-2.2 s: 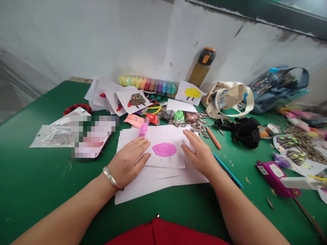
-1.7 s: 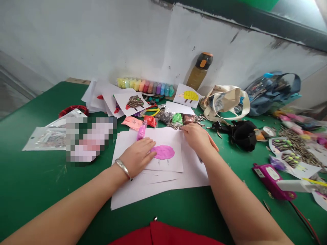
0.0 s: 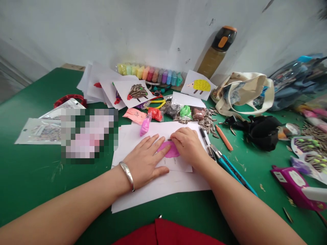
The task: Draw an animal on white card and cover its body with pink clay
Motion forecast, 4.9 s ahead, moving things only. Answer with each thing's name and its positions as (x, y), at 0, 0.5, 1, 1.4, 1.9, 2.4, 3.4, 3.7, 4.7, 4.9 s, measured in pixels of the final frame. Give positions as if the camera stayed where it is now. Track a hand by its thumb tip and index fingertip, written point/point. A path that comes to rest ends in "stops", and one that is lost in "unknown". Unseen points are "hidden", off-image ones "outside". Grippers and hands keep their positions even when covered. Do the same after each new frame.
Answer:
sunflower seed: (169, 140) (168, 140) (175, 140) (172, 141) (172, 142) (176, 141) (177, 143) (179, 144) (182, 145) (182, 144)
right hand: (173, 137)/(171, 141) (171, 138)/(169, 142) (179, 140)/(176, 143) (178, 140)/(175, 144) (178, 140)/(175, 143) (180, 140)/(177, 143) (184, 143)/(179, 146) (184, 145)/(180, 147) (186, 145)/(185, 150) (186, 145)/(186, 151)

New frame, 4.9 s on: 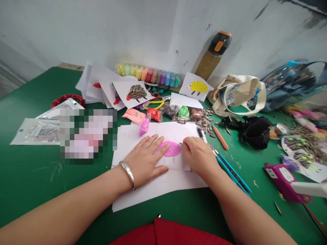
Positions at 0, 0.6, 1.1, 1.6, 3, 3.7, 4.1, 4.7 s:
right hand: (185, 145)/(185, 150) (187, 146)/(187, 151) (185, 148)/(187, 154) (184, 149)/(186, 154) (184, 147)/(184, 152) (185, 147)/(185, 151) (189, 144)/(190, 148) (185, 144)/(177, 145)

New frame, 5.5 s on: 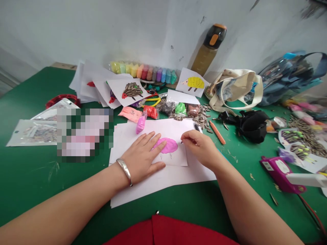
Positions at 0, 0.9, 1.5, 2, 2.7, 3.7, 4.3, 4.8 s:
sunflower seed: (181, 142) (177, 147) (175, 149) (173, 151) (171, 153) (167, 153) (165, 153) (164, 153)
right hand: (185, 140)/(181, 141) (182, 147)/(178, 149) (181, 149)/(177, 152) (178, 149)/(175, 153) (176, 150)/(174, 154) (173, 150)/(173, 155) (171, 151)/(171, 156) (170, 151)/(168, 156)

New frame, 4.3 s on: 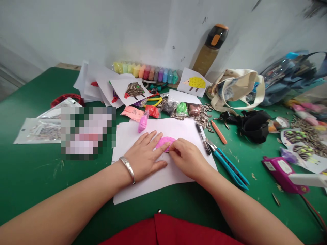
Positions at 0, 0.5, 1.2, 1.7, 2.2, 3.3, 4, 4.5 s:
sunflower seed: (167, 152) (166, 151) (168, 151) (172, 151) (177, 149) (178, 146) (180, 143) (180, 143)
left hand: (166, 163)/(169, 143) (166, 163)/(168, 143) (167, 164)/(169, 142) (167, 164)/(170, 144) (166, 164)/(173, 147) stops
right hand: (173, 150)/(173, 155) (171, 150)/(170, 155) (175, 149)/(174, 153) (177, 150)/(176, 154) (183, 148)/(181, 151) (184, 144)/(182, 147) stops

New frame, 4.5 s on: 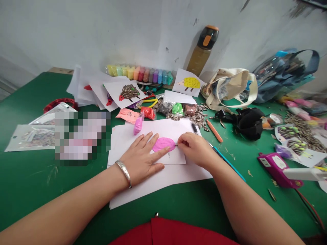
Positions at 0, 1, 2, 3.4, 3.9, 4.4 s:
sunflower seed: (176, 144) (175, 141) (174, 140) (174, 138) (170, 139) (167, 137)
right hand: (181, 143)/(180, 146) (180, 141)/(178, 143) (180, 140)/(176, 143) (179, 138)/(176, 142) (174, 138)/(171, 141) (171, 135)/(167, 139)

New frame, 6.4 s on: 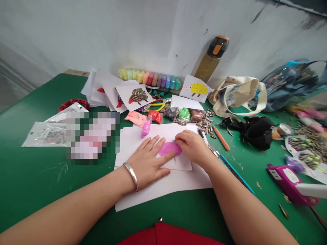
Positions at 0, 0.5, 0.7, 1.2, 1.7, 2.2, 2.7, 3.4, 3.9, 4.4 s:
sunflower seed: (174, 141) (168, 142) (168, 141) (166, 142) (166, 140) (163, 142) (163, 143) (159, 143) stops
small bag of bright pink clay: (147, 127) (147, 127) (147, 127) (147, 127) (147, 127) (138, 124) stops
left hand: (169, 170)/(176, 151) (170, 170)/(175, 150) (169, 170)/(175, 150) (169, 170)/(174, 148) (163, 164)/(166, 147) (158, 158)/(159, 142) stops
right hand: (178, 140)/(175, 144) (173, 139)/(169, 144) (173, 138)/(170, 142) (171, 139)/(168, 144) (170, 138)/(167, 142) (168, 140)/(164, 144) (168, 140)/(164, 145) (165, 140)/(160, 144) stops

